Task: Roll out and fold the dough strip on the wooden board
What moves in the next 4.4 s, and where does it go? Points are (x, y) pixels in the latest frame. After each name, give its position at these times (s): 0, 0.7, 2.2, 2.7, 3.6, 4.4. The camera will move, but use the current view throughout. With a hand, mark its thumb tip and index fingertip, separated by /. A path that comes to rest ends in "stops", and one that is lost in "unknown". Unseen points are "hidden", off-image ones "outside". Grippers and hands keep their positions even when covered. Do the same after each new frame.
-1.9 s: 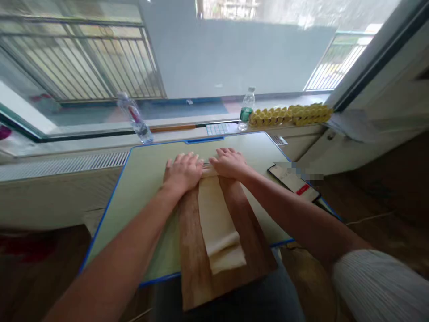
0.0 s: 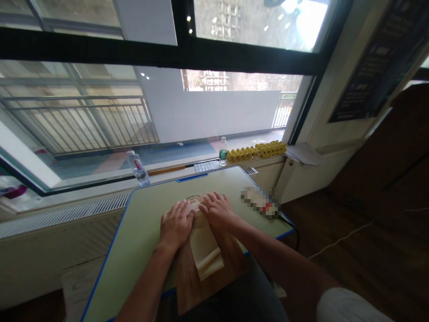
wooden rolling pin: (194, 213) (194, 205) hidden (207, 179) (190, 202) (196, 229)
left hand: (191, 211)/(190, 202) (180, 210)/(174, 200) (199, 204)/(196, 205) (206, 235)/(202, 229) (198, 249)/(202, 247) (181, 224)/(181, 227)
right hand: (200, 206)/(203, 198) (208, 211)/(209, 207) unknown

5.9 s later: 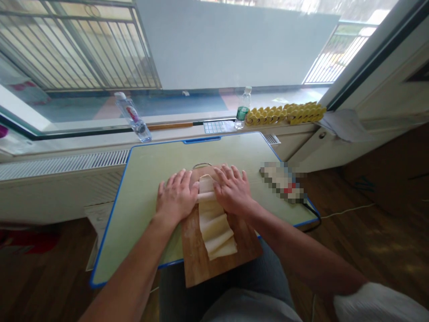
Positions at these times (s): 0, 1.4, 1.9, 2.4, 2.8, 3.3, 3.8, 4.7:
wooden rolling pin: (202, 197) (202, 190) (201, 186) (201, 184) (202, 191) (202, 189) (201, 184) (200, 176)
left hand: (197, 181)/(192, 171) (199, 175)/(195, 165) (198, 173)/(195, 162) (198, 167)/(194, 158) (198, 179)/(197, 168) (197, 178)/(197, 168) (196, 172)/(196, 164) (192, 157)/(192, 157)
right hand: (215, 181)/(215, 166) (212, 174)/(213, 160) (212, 171)/(212, 157) (209, 165)/(211, 151) (209, 174)/(210, 160) (210, 172)/(210, 159) (210, 167)/(210, 157) (207, 157)/(208, 150)

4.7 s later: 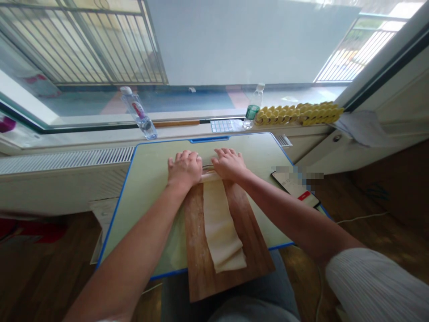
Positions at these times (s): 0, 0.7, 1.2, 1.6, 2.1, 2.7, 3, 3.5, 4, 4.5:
wooden rolling pin: (206, 178) (207, 174) (207, 174) (206, 185) (206, 177) (206, 196) (211, 200) (225, 190) (218, 192) (232, 200)
left hand: (199, 158)/(199, 158) (200, 158)/(198, 157) (200, 161)/(199, 158) (204, 174)/(203, 167) (204, 163)/(202, 156) (203, 199)/(204, 183) (205, 205)/(207, 194) (213, 228)/(212, 221) (214, 227)/(214, 226) (227, 241)/(226, 243)
right hand: (214, 158)/(215, 150) (210, 153)/(213, 149) (210, 153)/(214, 148) (211, 167)/(215, 156) (210, 160)/(214, 149) (214, 194)/(214, 180) (223, 201)/(223, 193) (236, 214)/(238, 212) (232, 224)/(234, 222) (247, 241)/(251, 237)

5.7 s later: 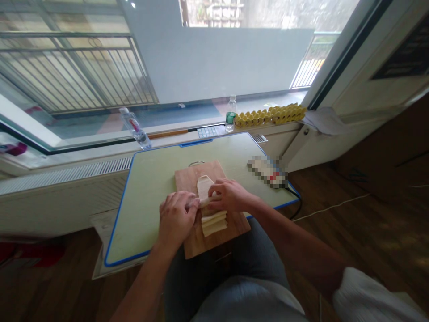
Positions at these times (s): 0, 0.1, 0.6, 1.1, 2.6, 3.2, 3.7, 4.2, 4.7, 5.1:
wooden rolling pin: (201, 203) (200, 202) (195, 206) (202, 207) (199, 198) (198, 196) (198, 199) (198, 194) (196, 189) (197, 192)
left hand: (196, 200)/(195, 199) (197, 201)/(197, 202) (180, 198)/(178, 202) (189, 194)/(188, 200) (189, 180)/(186, 173) (188, 179)/(186, 172) (188, 185)/(185, 179) (189, 180)/(185, 174) (187, 171)/(184, 167) (190, 179)/(187, 171)
right hand: (208, 204)/(210, 197) (207, 193)/(213, 193) (212, 181)/(218, 188) (218, 180)/(222, 188) (212, 171)/(215, 162) (210, 168)/(213, 159) (212, 174)/(216, 164) (208, 174)/(213, 164) (205, 162)/(209, 156) (209, 173)/(213, 163)

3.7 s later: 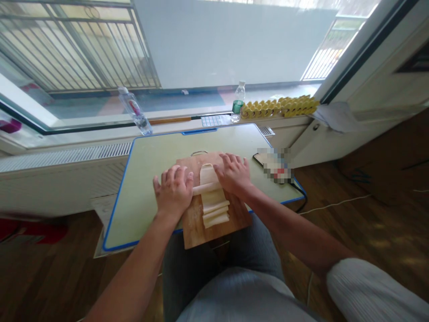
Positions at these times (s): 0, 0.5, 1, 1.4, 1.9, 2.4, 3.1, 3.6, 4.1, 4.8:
wooden rolling pin: (200, 190) (200, 185) (197, 179) (199, 182) (199, 180) (198, 175) (202, 181) (201, 171) stops
left hand: (190, 175)/(187, 169) (191, 170)/(187, 164) (190, 161)/(186, 156) (192, 169)/(189, 161) (192, 165)/(189, 158) (191, 157)/(188, 152) (195, 173)/(191, 167) (194, 159)/(192, 153) stops
right hand: (216, 165)/(220, 155) (211, 165)/(217, 155) (208, 152)/(213, 146) (212, 164)/(217, 153) (210, 162)/(216, 151) (207, 149)/(214, 143) (213, 168)/(219, 157) (209, 152)/(215, 146) stops

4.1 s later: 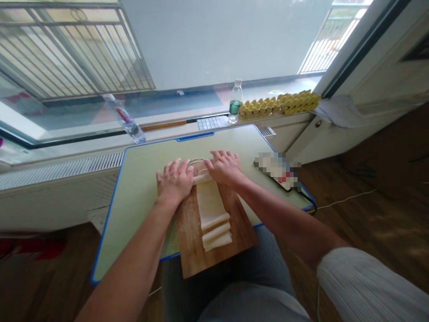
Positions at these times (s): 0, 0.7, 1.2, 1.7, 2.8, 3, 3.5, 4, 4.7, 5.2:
wooden rolling pin: (199, 179) (200, 179) (197, 172) (199, 174) (198, 171) (197, 169) (198, 173) (200, 186) (199, 179) (198, 172)
left hand: (191, 168)/(189, 161) (192, 167)/(190, 160) (191, 158)/(190, 154) (192, 160)/(190, 155) (191, 157)/(189, 153) (190, 154)/(187, 151) (192, 160)/(188, 155) (196, 182)/(193, 172) (193, 168)/(192, 162) (192, 156)/(190, 152)
right hand: (206, 160)/(211, 153) (206, 161)/(210, 153) (201, 149)/(207, 145) unknown

